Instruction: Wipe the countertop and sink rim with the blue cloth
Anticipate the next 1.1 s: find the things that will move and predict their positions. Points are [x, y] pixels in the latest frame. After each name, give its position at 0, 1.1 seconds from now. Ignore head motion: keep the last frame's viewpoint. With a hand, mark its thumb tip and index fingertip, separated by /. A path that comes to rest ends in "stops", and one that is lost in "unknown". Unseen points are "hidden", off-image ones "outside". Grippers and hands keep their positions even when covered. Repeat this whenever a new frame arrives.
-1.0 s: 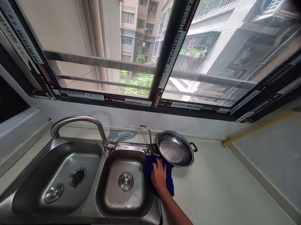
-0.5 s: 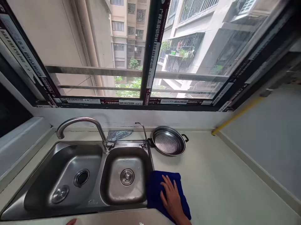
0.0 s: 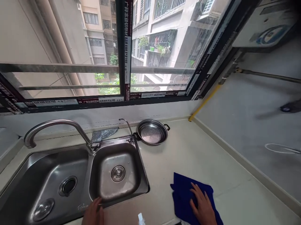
blue cloth: [194, 200] [178, 161]
left hand: [101, 208]/[101, 200] [121, 196]/[119, 193]
right hand: [191, 199]/[189, 191] [174, 157]/[177, 151]

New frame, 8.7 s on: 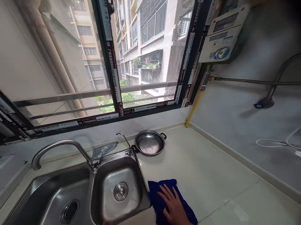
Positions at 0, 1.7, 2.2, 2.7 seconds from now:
blue cloth: [169, 202] [148, 172] [156, 190] outside
right hand: [169, 210]/[157, 193] [143, 173]/[141, 161] [154, 191]/[149, 183] [200, 221]/[196, 207]

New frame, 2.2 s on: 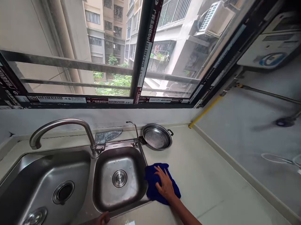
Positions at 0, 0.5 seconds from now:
blue cloth: [161, 183] [206, 219]
right hand: [159, 184]/[154, 175] [200, 214]/[196, 202]

